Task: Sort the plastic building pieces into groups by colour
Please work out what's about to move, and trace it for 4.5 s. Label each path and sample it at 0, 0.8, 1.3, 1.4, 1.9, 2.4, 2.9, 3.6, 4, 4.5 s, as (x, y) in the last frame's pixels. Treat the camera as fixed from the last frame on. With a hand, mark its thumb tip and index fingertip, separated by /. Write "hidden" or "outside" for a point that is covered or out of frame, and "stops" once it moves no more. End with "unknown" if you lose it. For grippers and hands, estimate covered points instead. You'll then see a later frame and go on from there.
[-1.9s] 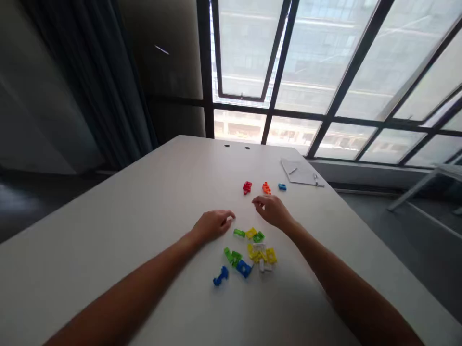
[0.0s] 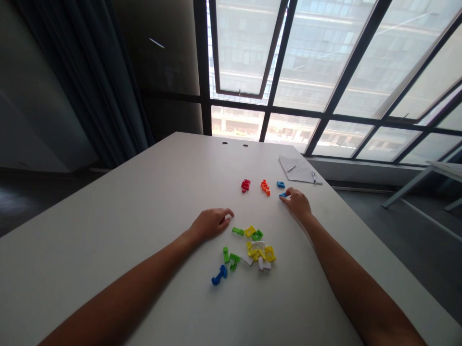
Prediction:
blue long building piece: (219, 275) (219, 275) (219, 275) (219, 275) (219, 275) (219, 269) (264, 197) (284, 194) stops
right hand: (282, 197)/(286, 195) (283, 197)/(286, 191) (279, 198)/(282, 192) (280, 197)/(281, 191) (238, 236)/(233, 230) (226, 266)/(229, 266) (267, 203)/(264, 200) (287, 198)/(286, 193) (288, 193)/(288, 191) (287, 199)/(283, 196)

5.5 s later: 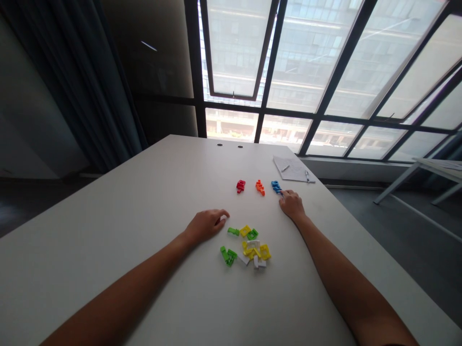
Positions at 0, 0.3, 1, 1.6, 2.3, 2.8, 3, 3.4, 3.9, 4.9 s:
yellow square building piece: (245, 231) (245, 231) (245, 231) (241, 228) (255, 208) (264, 205) stops
right hand: (282, 198)/(281, 191) (282, 195)/(280, 190) (252, 226)/(244, 226) (246, 234)/(244, 227) (256, 212)/(252, 210) (265, 204)/(266, 204) (265, 204)/(265, 202) (265, 203)/(263, 199) (257, 235)/(249, 233) (243, 248)/(238, 247)

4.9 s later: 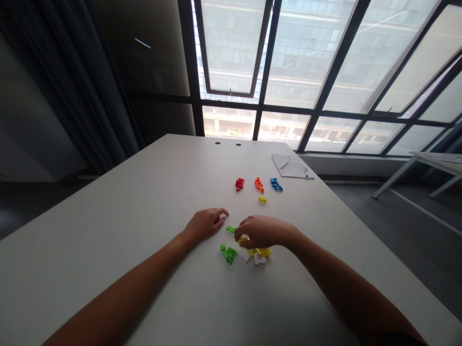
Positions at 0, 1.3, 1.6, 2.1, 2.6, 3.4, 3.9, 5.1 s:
yellow building piece: (243, 240) (267, 204) stops
yellow square building piece: (265, 251) (265, 251) (265, 251) (265, 251) (264, 247) (272, 194) (270, 201) (270, 201)
yellow long building piece: (253, 251) (253, 251) (253, 251) (253, 251) (253, 251) (253, 251) (253, 251) (265, 213)
right hand: (243, 246)/(237, 245) (270, 202)/(269, 203) (269, 200)/(270, 200) (274, 234)/(267, 226) (268, 247)/(263, 242) (274, 196)/(271, 194) (277, 204)/(270, 200) (271, 220)/(264, 216)

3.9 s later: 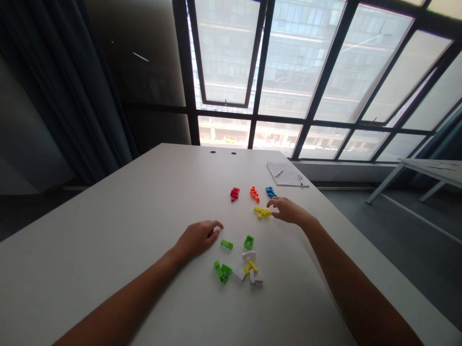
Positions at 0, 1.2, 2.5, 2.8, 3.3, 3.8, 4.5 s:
yellow long building piece: (250, 266) (261, 225) hidden hidden hidden hidden (261, 222)
green square building piece: (248, 242) (248, 242) (248, 242) (248, 241) (241, 223) (235, 211) (234, 212)
right hand: (273, 214)/(266, 210) (267, 233)/(260, 228) (257, 242)/(244, 239) (258, 238)/(249, 235) (246, 228)/(241, 223) (238, 216)/(237, 208) (230, 252)/(225, 243)

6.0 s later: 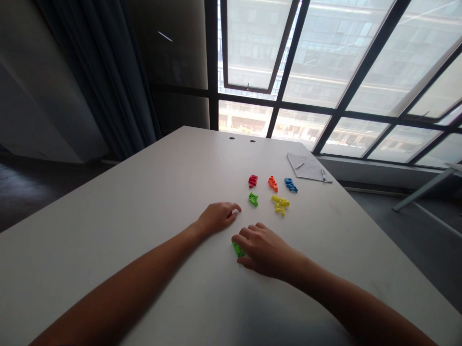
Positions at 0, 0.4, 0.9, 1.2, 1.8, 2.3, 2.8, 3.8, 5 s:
green square building piece: (240, 251) (242, 242) (253, 214) (254, 207) stops
green narrow building piece: (235, 246) (235, 246) (235, 246) (235, 246) (235, 246) (236, 248) (253, 214) (252, 209) (252, 209)
white building piece: (265, 238) (265, 238) (265, 238) (265, 238) (265, 238) (265, 238) (265, 238) (265, 240) (303, 203)
right hand: (239, 263)/(238, 249) (245, 242)/(236, 240) (256, 216)/(255, 216) (260, 209)/(258, 208) (252, 219)/(247, 217) (241, 244)/(235, 248) (260, 215)/(257, 215) (267, 245)/(256, 241) (307, 211)/(302, 208)

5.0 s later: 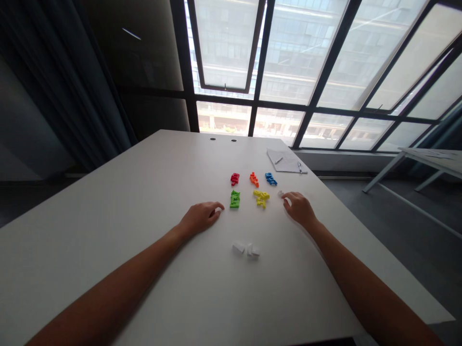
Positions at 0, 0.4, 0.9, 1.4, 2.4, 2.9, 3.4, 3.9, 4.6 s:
white building piece: (253, 251) (254, 250) (284, 204) (284, 199) stops
white building piece: (238, 248) (238, 248) (238, 248) (238, 248) (249, 230) (271, 219) (288, 202) stops
left hand: (219, 211)/(223, 209) (219, 212)/(223, 210) (218, 212)/(223, 210) (219, 211)/(223, 210) (220, 211)/(224, 210) (219, 211)/(223, 210) (220, 211)/(223, 210) (220, 211)/(224, 210) (222, 239)/(228, 223)
right hand: (285, 201)/(281, 199) (256, 262)/(249, 248) (285, 205)/(282, 202) (286, 203)/(281, 196) (253, 236)/(249, 236) (269, 220)/(266, 222) (291, 203)/(288, 204) (291, 200)/(285, 194) (242, 259)/(240, 217)

